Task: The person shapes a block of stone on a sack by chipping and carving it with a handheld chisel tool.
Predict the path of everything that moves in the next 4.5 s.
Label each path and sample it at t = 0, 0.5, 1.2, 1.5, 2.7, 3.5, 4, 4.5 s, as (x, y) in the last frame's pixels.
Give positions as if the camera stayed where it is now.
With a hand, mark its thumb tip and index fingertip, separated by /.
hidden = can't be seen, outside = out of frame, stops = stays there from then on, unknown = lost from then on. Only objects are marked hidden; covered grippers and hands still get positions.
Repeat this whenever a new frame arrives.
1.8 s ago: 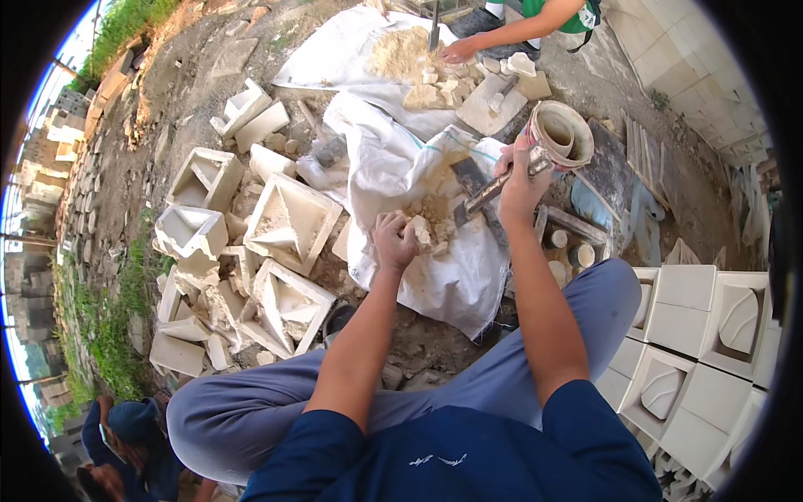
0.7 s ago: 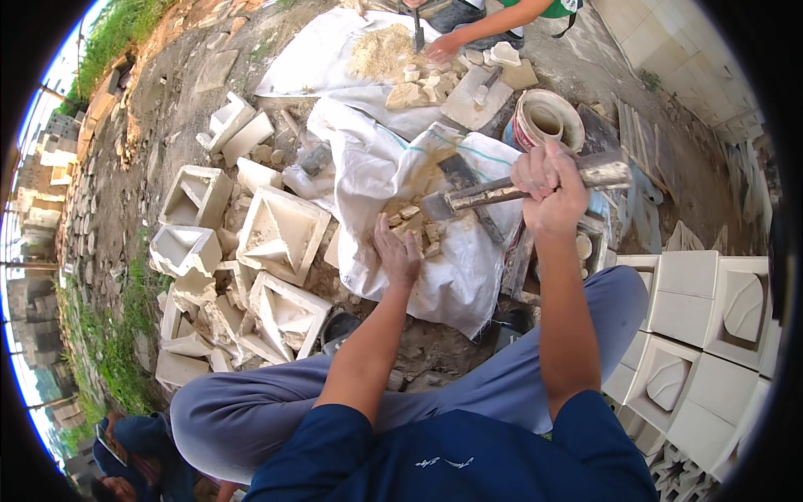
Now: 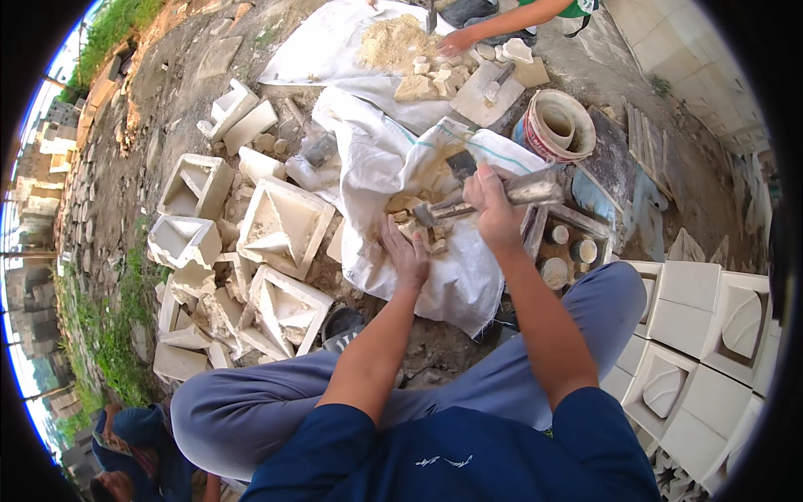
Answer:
flat metal chisel bar: (484, 201) (474, 187) (481, 181) (467, 190) (465, 179) (498, 199) (518, 213) (518, 214)
left hand: (416, 235)/(390, 218) (418, 236)/(393, 217) (416, 240)/(391, 222) (417, 242)/(393, 224) (430, 249)/(403, 231) (441, 262)/(438, 250) (444, 215)/(437, 199) (409, 234)/(393, 213)
right hand: (488, 163)/(494, 195) (468, 147)/(475, 179) (488, 130)/(495, 169) (456, 149)/(464, 178) (457, 138)/(464, 169) (515, 157)/(514, 174) (546, 178)/(542, 202) (552, 177)/(550, 208)

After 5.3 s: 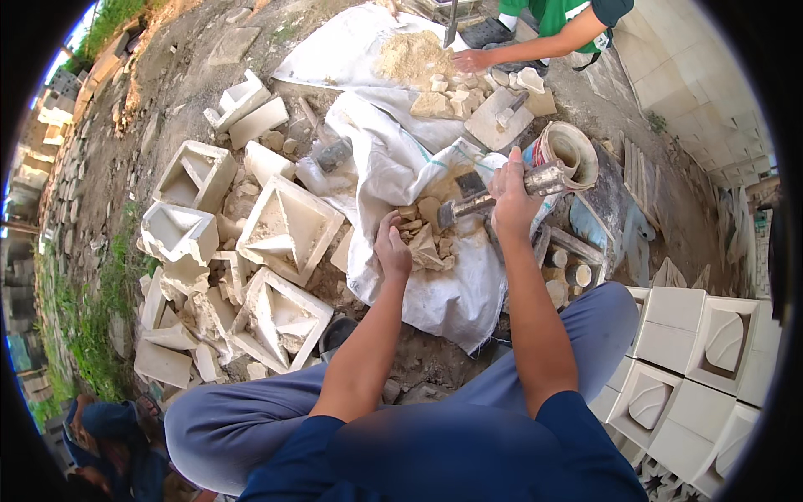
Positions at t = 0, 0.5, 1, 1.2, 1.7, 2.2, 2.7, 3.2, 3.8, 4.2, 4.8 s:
flat metal chisel bar: (498, 196) (485, 194) (522, 184) (502, 195) (493, 200) (509, 217) (518, 224) (509, 210) (506, 215) (493, 219) (500, 215)
left hand: (393, 229)/(398, 212) (393, 224)/(398, 207) (388, 222)/(393, 203) (389, 216)/(396, 196) (383, 218)/(391, 200) (404, 222)/(405, 212) (419, 231)/(418, 215) (423, 245)/(425, 223) (424, 237)/(427, 218) stops
right hand: (514, 152)/(513, 182) (481, 156)/(483, 176) (548, 133)/(544, 157) (515, 153)/(509, 168) (507, 157)/(500, 167) (569, 190)/(550, 201) (555, 185)/(547, 215) (527, 176)/(528, 207) (532, 183)/(524, 214) (502, 184)/(495, 211) (518, 179)/(512, 202)

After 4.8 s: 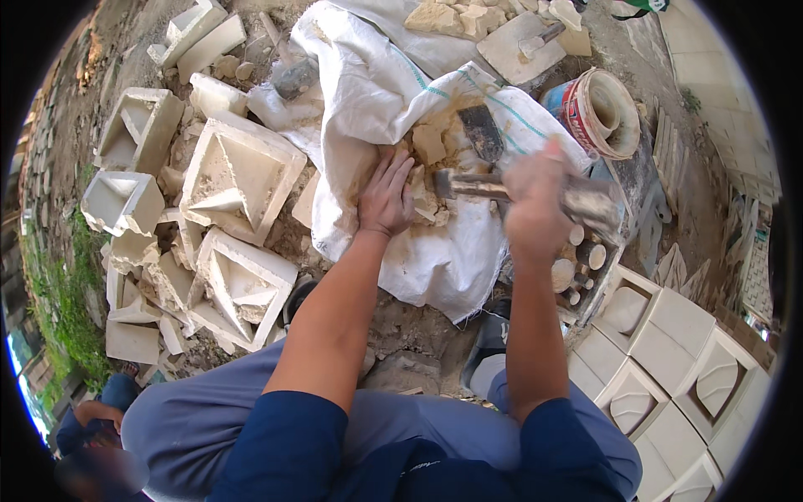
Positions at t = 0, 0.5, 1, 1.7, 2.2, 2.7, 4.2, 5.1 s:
flat metal chisel bar: (519, 192) (537, 196) (539, 187) (538, 198) (533, 195) (579, 200) (536, 174) (551, 158)
right hand: (556, 144)/(541, 177) (575, 144)/(553, 189) (587, 142)/(575, 189) (565, 150)/(550, 181) (580, 149)/(569, 190) (602, 153)/(592, 193) (570, 129)/(557, 171) (589, 111)/(583, 136)

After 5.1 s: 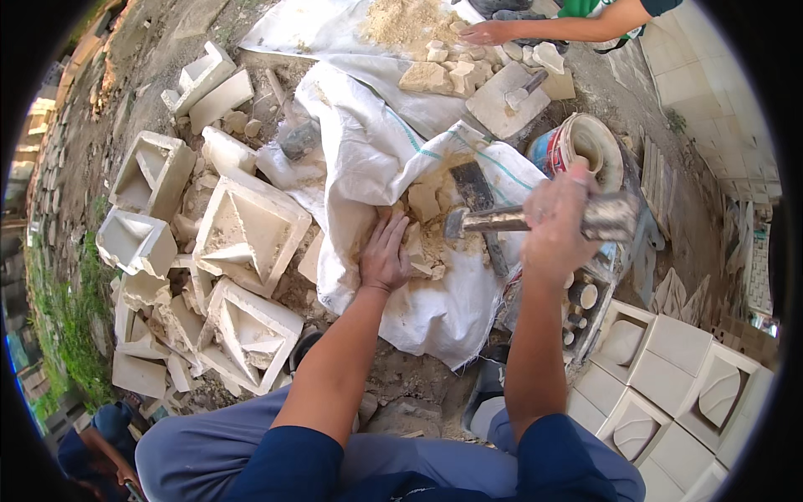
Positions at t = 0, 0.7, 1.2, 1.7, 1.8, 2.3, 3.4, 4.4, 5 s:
flat metal chisel bar: (534, 218) (530, 190) (548, 191) (544, 179) (542, 187) (550, 199) (549, 180) (541, 175) (545, 186)
right hand: (568, 171)/(563, 194) (575, 145)/(559, 152) (576, 147)/(569, 176) (577, 148)/(579, 190) (563, 155)/(568, 194) (565, 176)/(561, 204) (578, 148)/(584, 176) (539, 140)/(546, 174) (535, 164)/(547, 193)

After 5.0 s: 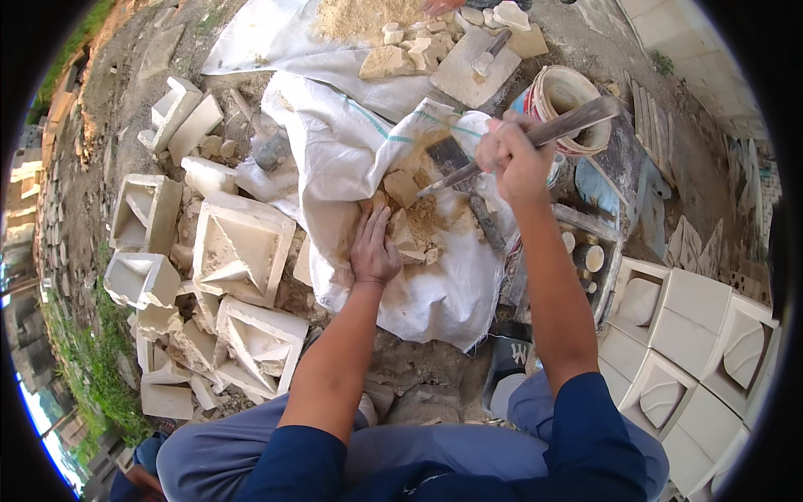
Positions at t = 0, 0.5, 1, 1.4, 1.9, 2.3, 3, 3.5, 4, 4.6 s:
flat metal chisel bar: (509, 151) (493, 168) (517, 144) (469, 162) (481, 177) (510, 159) (468, 164) (463, 203) (451, 187) (466, 204)
left hand: (382, 238)/(385, 207) (384, 235)/(387, 203) (382, 238)/(371, 202) (388, 237)/(376, 203) (389, 236)/(376, 202) (386, 237)/(375, 204) (386, 236)/(373, 203) (398, 238)/(379, 208) (432, 224)/(404, 188) (477, 221)/(470, 193)
right hand: (493, 129)/(513, 157) (484, 138)/(508, 168) (539, 93)/(554, 133) (475, 121)/(492, 147) (486, 141)/(497, 169) (507, 124)/(520, 158) (447, 140)/(463, 163) (435, 180)/(449, 205) (422, 170)/(432, 181) (465, 162)/(461, 196)

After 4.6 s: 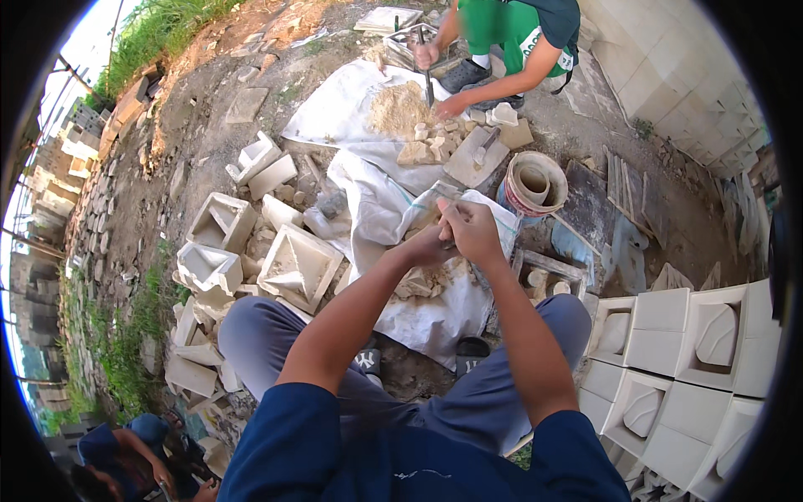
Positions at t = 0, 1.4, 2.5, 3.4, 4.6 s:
left hand: (464, 252)/(462, 236) (386, 255)/(380, 238) (397, 260)/(393, 244) (397, 256)/(393, 240) (391, 254)/(385, 238)
right hand: (445, 203)/(445, 223) (459, 187)/(459, 216) (455, 199)/(455, 224) (462, 192)/(460, 223) (480, 179)/(460, 219)

